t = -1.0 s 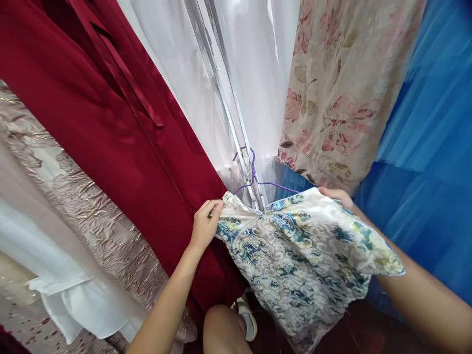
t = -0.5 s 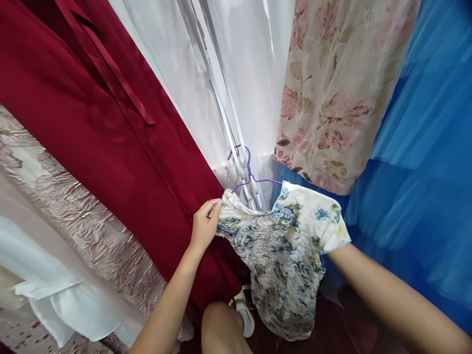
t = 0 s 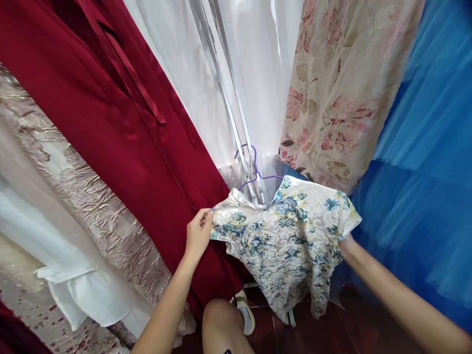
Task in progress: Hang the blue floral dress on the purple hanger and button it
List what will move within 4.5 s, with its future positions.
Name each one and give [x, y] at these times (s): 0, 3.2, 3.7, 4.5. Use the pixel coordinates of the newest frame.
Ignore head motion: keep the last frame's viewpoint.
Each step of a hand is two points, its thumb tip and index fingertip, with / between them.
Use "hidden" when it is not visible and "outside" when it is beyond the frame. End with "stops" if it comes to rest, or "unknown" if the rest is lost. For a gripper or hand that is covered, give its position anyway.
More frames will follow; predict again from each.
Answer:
blue floral dress: [284, 241] [251, 254] [251, 256] [259, 246]
purple hanger: [257, 176] [246, 179] stops
left hand: [215, 213]/[216, 214] [264, 302]/[257, 286] [244, 287]/[231, 278] [272, 279]/[272, 275]

